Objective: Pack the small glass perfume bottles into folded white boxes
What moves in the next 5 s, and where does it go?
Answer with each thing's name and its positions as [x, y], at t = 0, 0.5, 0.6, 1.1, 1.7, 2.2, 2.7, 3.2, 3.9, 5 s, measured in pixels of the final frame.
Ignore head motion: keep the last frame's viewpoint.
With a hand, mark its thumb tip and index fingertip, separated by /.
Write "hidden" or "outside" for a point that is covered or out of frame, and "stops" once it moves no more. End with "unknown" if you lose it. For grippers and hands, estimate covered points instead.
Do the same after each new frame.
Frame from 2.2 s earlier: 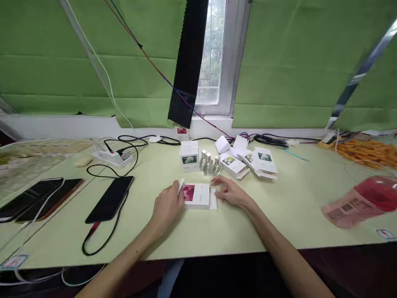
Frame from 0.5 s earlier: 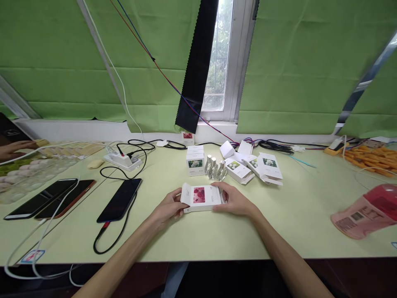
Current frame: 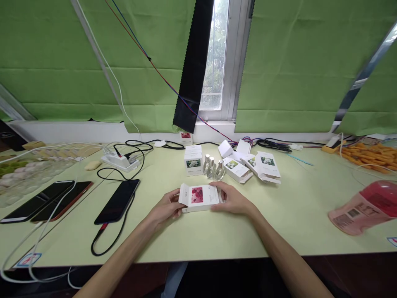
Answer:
white box with pink flower picture: [202, 197] [202, 197] [202, 197] [202, 197] [204, 196] [206, 194] [209, 192] [209, 192] [209, 192] [215, 175]
pink glass perfume bottle with gold cap: hidden hidden hidden hidden [173, 196] [169, 192] [166, 184] [168, 174] stops
white cardboard insert: hidden hidden hidden hidden [181, 198] [180, 194] [179, 188] [179, 186] [183, 188] [201, 204]
left hand: [188, 206]/[192, 193] [186, 206]/[190, 196] [186, 207]/[192, 197] [191, 205]/[196, 202] [178, 196]/[178, 193] [164, 187]/[166, 184] [169, 174]/[163, 174] [168, 169]/[167, 169] [186, 193]/[186, 187] [201, 201]/[193, 187]
right hand: [212, 210]/[209, 185] [212, 210]/[208, 185] [212, 210]/[209, 185] [211, 213]/[208, 185] [214, 212]/[211, 184] [215, 209]/[212, 182] [217, 208]/[215, 182] [217, 208]/[215, 182] [216, 208]/[215, 181] [215, 191]/[222, 167]

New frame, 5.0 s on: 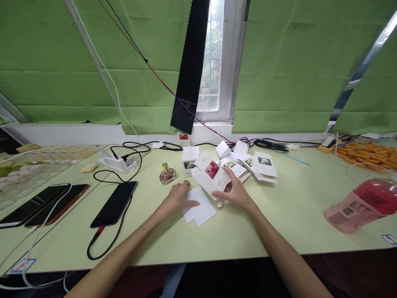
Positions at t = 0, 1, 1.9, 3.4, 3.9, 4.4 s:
white box with pink flower picture: [212, 176] [206, 184] [207, 190] hidden [164, 165] [161, 165]
white cardboard insert: [198, 206] [183, 196] [192, 206] hidden [160, 173] [155, 177]
left hand: [198, 203]/[191, 189] [191, 182]/[189, 179] [203, 188]/[200, 182] unknown
right hand: [212, 192]/[219, 168] [211, 196]/[213, 180] [211, 190]/[210, 185] [211, 189]/[211, 193] stops

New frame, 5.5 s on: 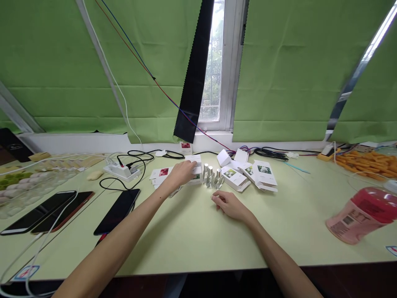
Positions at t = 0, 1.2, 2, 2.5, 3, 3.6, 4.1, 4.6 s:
white box with green flower picture: [195, 175] [201, 210] [202, 210] [209, 211] [211, 206] stops
left hand: [193, 175]/[194, 170] [194, 202]/[191, 206] [192, 202]/[189, 207] [192, 219]/[197, 206] [197, 212]/[198, 198] [196, 213]/[200, 205] [197, 216]/[199, 208] [200, 217]/[202, 214]
right hand: [212, 197]/[212, 202] [214, 200]/[211, 201] [216, 200]/[215, 199] [219, 199]/[218, 199] [223, 198]/[219, 197] [231, 199]/[223, 192] [209, 216]/[207, 199] [210, 224]/[207, 198]

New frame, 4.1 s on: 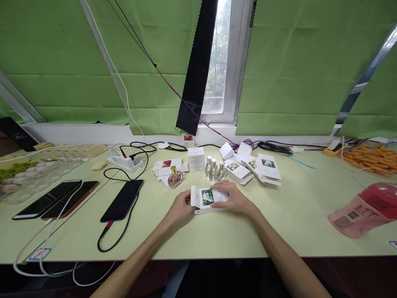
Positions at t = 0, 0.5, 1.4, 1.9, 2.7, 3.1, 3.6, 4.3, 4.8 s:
white box with green flower picture: [211, 199] [212, 198] [211, 196] [212, 195] [219, 188] [253, 158] [239, 155] stops
greenish clear glass perfume bottle: hidden hidden [186, 197] [192, 178] stops
white cardboard insert: hidden hidden hidden hidden [192, 172] [172, 163] [174, 160] stops
left hand: [199, 206]/[201, 199] [203, 207]/[204, 205] [180, 189]/[178, 188] [193, 172]/[193, 169] [180, 161]/[180, 159] [165, 159]/[161, 161] [198, 158]/[196, 153] [195, 165]/[195, 161] [194, 168]/[202, 166]
right hand: [212, 207]/[210, 191] [212, 214]/[209, 189] [215, 212]/[212, 186] [216, 211]/[213, 185] [217, 207]/[216, 174] [246, 161]/[254, 158] [245, 163]/[250, 158] [234, 167]/[233, 166] [227, 171]/[225, 173]

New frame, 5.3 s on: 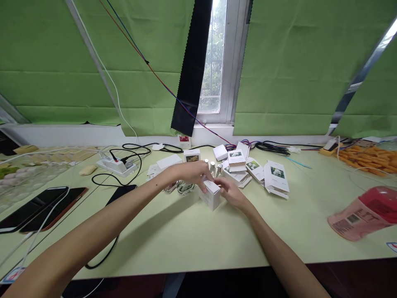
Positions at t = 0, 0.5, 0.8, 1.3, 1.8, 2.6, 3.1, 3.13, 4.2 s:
white box with yellow flower picture: [210, 194] [206, 198] [195, 205] [192, 215] stops
left hand: [209, 192]/[214, 189] [201, 182]/[196, 185] [192, 200]/[190, 201] [184, 219]/[187, 206] [184, 218]/[186, 206] [182, 219]/[185, 207] [181, 220]/[186, 209] [181, 221]/[186, 209] [184, 215]/[183, 205]
right hand: [217, 188]/[209, 182] [201, 215]/[201, 187] [193, 229]/[194, 190] [208, 197]/[202, 195] [210, 194]/[204, 195] [211, 197]/[207, 197] [211, 196]/[207, 200] [212, 196]/[208, 199] [214, 195]/[205, 193]

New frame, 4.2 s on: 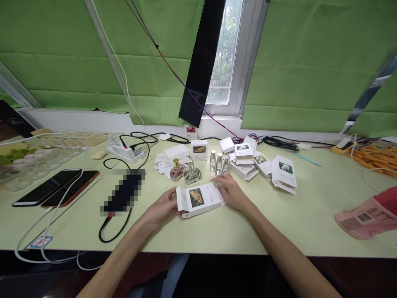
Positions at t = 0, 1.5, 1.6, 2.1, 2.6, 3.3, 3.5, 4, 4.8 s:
white box with yellow flower picture: [202, 199] [220, 183] stops
left hand: [189, 202]/[188, 192] [196, 172]/[197, 171] [197, 169]/[198, 169] [199, 166]/[200, 166] [196, 164]/[199, 166] [199, 165]/[198, 166] [199, 165]/[198, 166] [200, 162]/[200, 162] [201, 162]/[201, 160]
right hand: [219, 186]/[210, 182] [220, 199]/[220, 177] [221, 198]/[221, 175] [225, 199]/[225, 176] [226, 197]/[228, 178] stops

